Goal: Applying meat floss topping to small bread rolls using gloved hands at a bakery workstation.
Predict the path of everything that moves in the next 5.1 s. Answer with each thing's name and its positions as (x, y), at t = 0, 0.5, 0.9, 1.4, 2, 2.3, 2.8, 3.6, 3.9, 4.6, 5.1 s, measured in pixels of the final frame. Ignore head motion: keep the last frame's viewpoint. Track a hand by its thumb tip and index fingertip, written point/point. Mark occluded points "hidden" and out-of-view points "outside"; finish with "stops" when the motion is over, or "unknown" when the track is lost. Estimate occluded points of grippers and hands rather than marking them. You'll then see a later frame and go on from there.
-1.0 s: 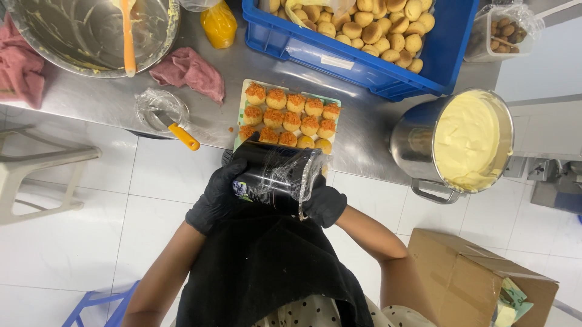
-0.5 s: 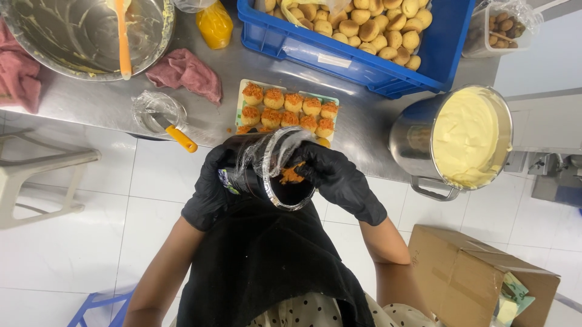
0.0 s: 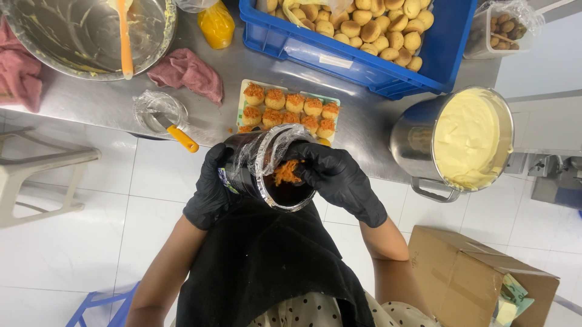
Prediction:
black can of meat floss: (266, 168) (265, 168) (266, 171) (267, 171) (267, 171) (266, 169) (247, 152) (237, 152) (236, 152) (228, 153) (227, 152)
pinch of orange meat floss: (287, 172) (285, 171) (283, 172) (288, 175) (287, 171) (291, 172) (327, 139) (307, 139) stops
left hand: (221, 146)/(248, 138) (218, 146)/(247, 137) (221, 148)/(246, 142) (222, 148)/(247, 142) (224, 149)/(250, 144) (223, 149)/(249, 144) (190, 144)/(213, 134) (176, 145)/(207, 132) (175, 146)/(203, 134) (166, 148)/(196, 134) (166, 148)/(198, 134)
right hand: (316, 160)/(302, 148) (300, 182)/(286, 153) (291, 183)/(289, 163) (296, 180)/(289, 165) (301, 181)/(285, 157) (303, 181)/(292, 156) (330, 148)/(328, 130) (312, 148)/(307, 136) (314, 146)/(303, 135) (318, 140)/(313, 130) (316, 144)/(310, 135)

